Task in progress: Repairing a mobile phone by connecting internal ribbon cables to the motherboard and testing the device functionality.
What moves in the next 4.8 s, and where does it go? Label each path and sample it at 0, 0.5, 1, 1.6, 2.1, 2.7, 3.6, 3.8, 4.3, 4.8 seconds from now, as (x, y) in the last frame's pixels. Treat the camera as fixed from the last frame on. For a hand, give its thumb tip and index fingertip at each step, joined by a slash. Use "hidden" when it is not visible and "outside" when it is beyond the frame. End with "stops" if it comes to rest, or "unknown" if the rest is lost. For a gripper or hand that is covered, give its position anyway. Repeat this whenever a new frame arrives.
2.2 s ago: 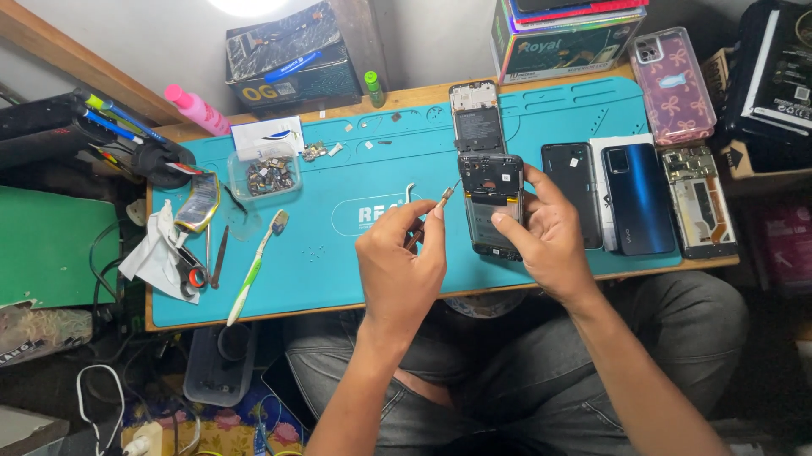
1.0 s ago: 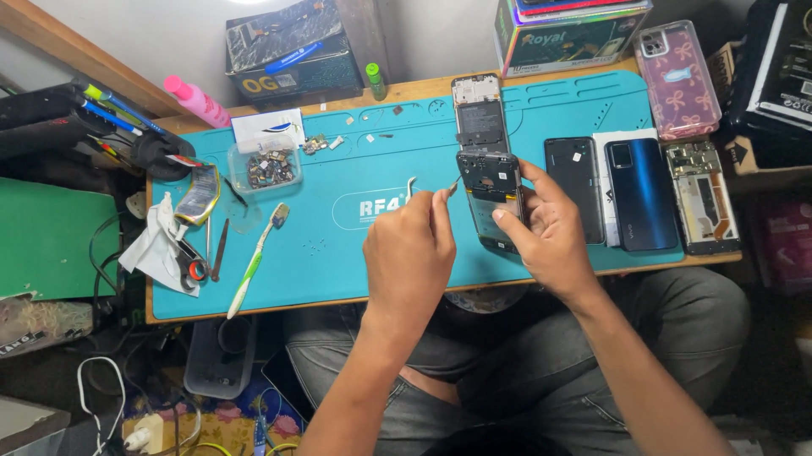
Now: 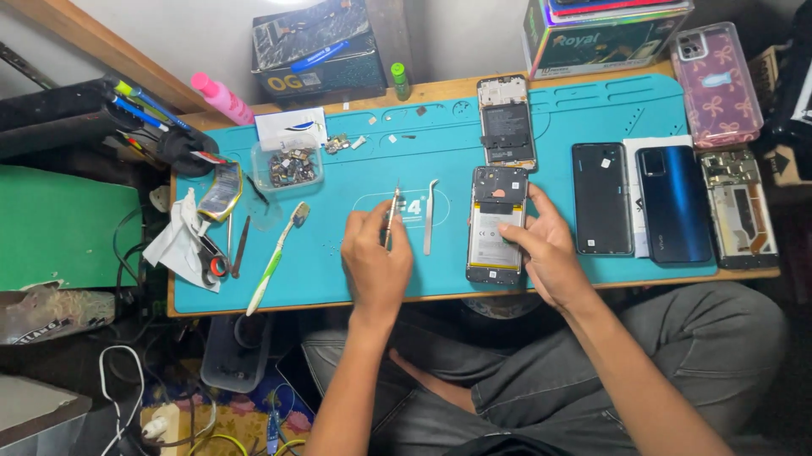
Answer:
smartphone under repair: (497, 224) (493, 230) (489, 235) (511, 228) (705, 188) (761, 199) (535, 222) (528, 225) (523, 232) (550, 226)
blue phone back cover: (603, 199) (603, 199) (603, 199) (603, 199) (603, 199) (595, 195) (491, 225) (487, 235) (495, 254) (510, 246)
small metal screwdriver: (391, 219) (406, 210) (431, 203) stops
black SIM tray: hidden hidden hidden hidden hidden hidden (487, 187) (480, 199) (480, 213) (480, 227)
small white SIM card: (605, 163) (605, 163) (605, 163) (605, 163) (605, 163) (605, 163) (494, 182) (489, 192) (484, 206) (479, 220)
left hand: (393, 221)/(393, 204) (411, 213)/(404, 197) (474, 244)/(477, 202) (480, 252)/(457, 211) (572, 244)/(565, 240) (585, 204)/(572, 211) (475, 245)/(474, 257) (470, 233)/(454, 237) (483, 211)/(485, 205) (493, 193)/(488, 194)
right hand: (500, 228)/(514, 179) (494, 237)/(508, 183) (491, 242)/(499, 186) (520, 217)/(519, 180) (730, 195)/(726, 162) (778, 207)/(781, 160) (511, 244)/(516, 255) (507, 252)/(509, 260) (508, 268)/(512, 276) (537, 253)/(538, 266)

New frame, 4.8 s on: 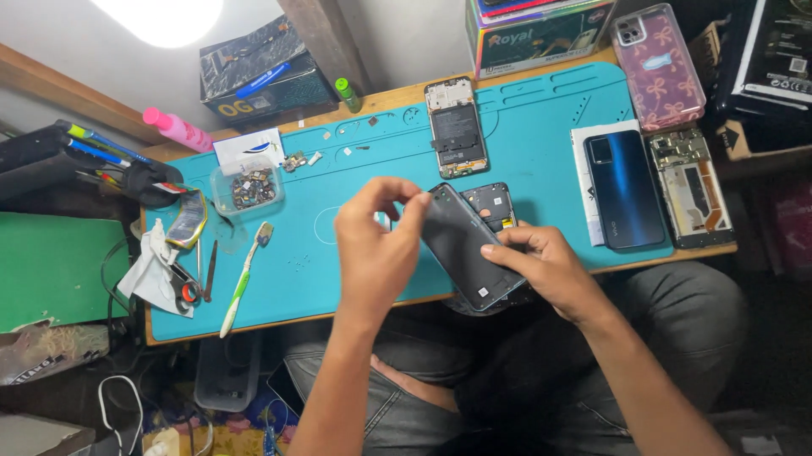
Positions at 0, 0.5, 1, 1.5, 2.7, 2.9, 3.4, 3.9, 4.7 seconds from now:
smartphone under repair: (495, 225) (537, 225) (495, 251) (492, 255) (488, 263) (491, 254) (476, 251) (486, 246) (484, 245)
blue phone back cover: (467, 247) (518, 243) (484, 267) (486, 274) (496, 287) (490, 273) (448, 221) (447, 229) (437, 238)
left hand: (427, 200)/(421, 201) (418, 232)/(424, 229) (437, 239)/(446, 227) (452, 248)/(458, 241) (442, 262)/(446, 258) (444, 234)/(435, 213) (444, 239)/(455, 247) (441, 220)/(434, 226) (456, 230)/(427, 216)
right hand: (485, 254)/(488, 266) (550, 232)/(546, 243) (510, 250)/(516, 268) (501, 255)/(517, 277) (505, 264)/(522, 279) (507, 252)/(509, 270) (467, 244)/(459, 257) (455, 257)/(461, 278) (455, 264)/(457, 270)

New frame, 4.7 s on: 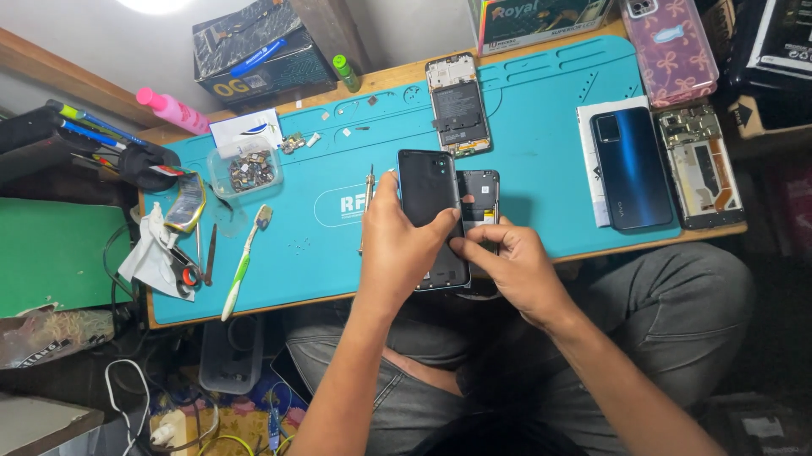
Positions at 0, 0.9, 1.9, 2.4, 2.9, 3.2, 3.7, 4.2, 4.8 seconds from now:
blue phone back cover: (433, 219) (437, 216) (402, 220) (415, 219) (429, 219) (433, 218) (436, 218) (453, 224) (471, 220)
left hand: (451, 210)/(421, 196) (394, 216)/(405, 207) (380, 240)/(401, 207) (397, 237)/(412, 197) (419, 241)/(423, 198) (425, 242)/(427, 199) (429, 242)/(430, 200) (467, 252)/(440, 208) (490, 264)/(462, 211)
right hand: (451, 246)/(453, 251) (453, 240)/(455, 248) (498, 229)/(506, 176) (485, 230)/(494, 176) (478, 233)/(488, 177) (475, 234)/(487, 176) (476, 234)/(487, 177) (470, 221)/(480, 178) (475, 217)/(494, 176)

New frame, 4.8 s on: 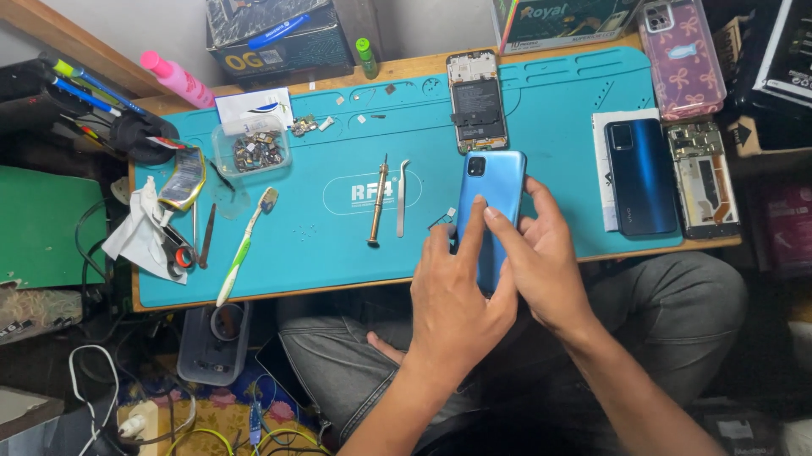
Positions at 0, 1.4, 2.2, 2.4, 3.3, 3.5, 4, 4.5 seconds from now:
smartphone under repair: (490, 218) (519, 200) (516, 250) (482, 242) (514, 201) (503, 218) (486, 230) (483, 227)
blue phone back cover: (490, 215) (519, 200) (520, 245) hidden hidden hidden (486, 212) (483, 212)
left hand: (510, 260)/(483, 205) (487, 243)/(495, 264) (463, 218)/(466, 187) (452, 213)/(449, 187) (472, 229)/(458, 208) (464, 231)/(450, 207) (423, 223)/(432, 208) (463, 223)/(462, 207)
right hand: (493, 213)/(511, 173) (527, 184)/(537, 149) (503, 228)/(471, 245) (530, 196)/(477, 224) (526, 213)/(530, 189) (527, 217)/(535, 193) (514, 229)/(520, 200) (496, 228)/(504, 205)

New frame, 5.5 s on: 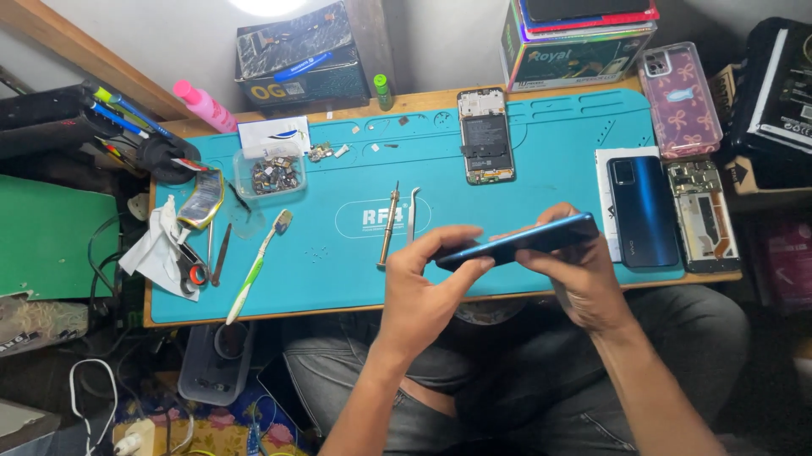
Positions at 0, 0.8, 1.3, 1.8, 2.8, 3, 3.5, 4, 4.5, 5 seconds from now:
smartphone under repair: (518, 243) (487, 245) (487, 257) (492, 216) (510, 219) (511, 224) (490, 255) (531, 220) (507, 218) (485, 213)
blue phone back cover: (518, 236) hidden hidden (492, 216) (511, 219) (511, 224) (490, 255) hidden hidden hidden
left hand: (496, 266)/(484, 231) (458, 241)/(447, 214) (453, 225)/(449, 195) (470, 257)/(468, 226) (507, 266)/(499, 223) (507, 279)/(502, 237) (460, 225)/(465, 223) (583, 436)/(599, 450) (559, 346)/(571, 331) (514, 267)/(450, 188)
right hand: (512, 256)/(534, 232) (510, 269)/(514, 231) (530, 243)/(477, 238) (508, 249)/(516, 192) (503, 233)/(518, 183) (518, 238)/(521, 190) (490, 258)/(504, 210) (556, 198)/(507, 195) (547, 198)/(488, 199) (521, 197)/(474, 198)

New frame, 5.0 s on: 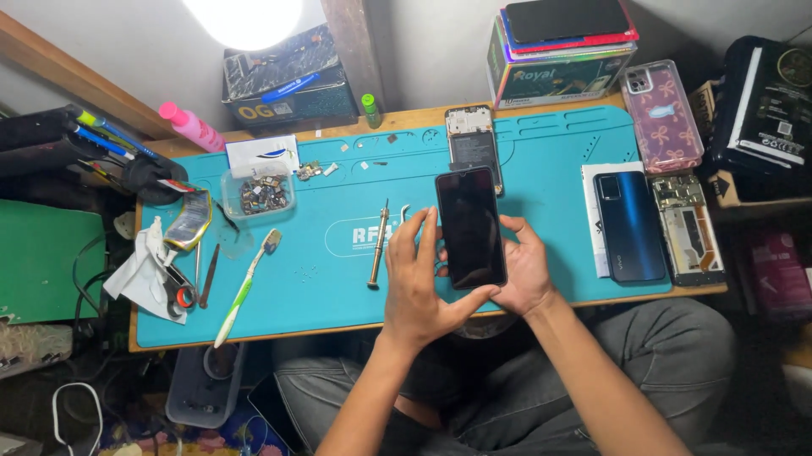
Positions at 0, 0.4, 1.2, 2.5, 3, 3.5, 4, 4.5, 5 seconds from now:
smartphone under repair: (471, 229) (464, 232) (450, 244) (458, 239) (458, 238) (497, 233) (518, 235) (521, 244) (512, 248)
black SIM tray: (438, 267) (438, 267) (438, 267) (438, 267) (438, 267) (438, 267) (441, 265) (442, 270) (504, 258)
left hand: (499, 284)/(434, 207) (495, 284)/(430, 209) (406, 240)/(377, 210) (436, 255)/(421, 212) (435, 254)/(422, 212) (414, 243)/(427, 220) (443, 266)/(439, 253) (440, 274)/(435, 276) (482, 265)/(483, 259)
right hand: (505, 214)/(460, 215) (497, 218)/(461, 221) (484, 222)/(445, 234) (493, 220)/(454, 228) (497, 223)/(455, 227) (537, 220)/(476, 213) (558, 224)/(506, 208) (532, 249)/(545, 205) (496, 267)/(498, 263)

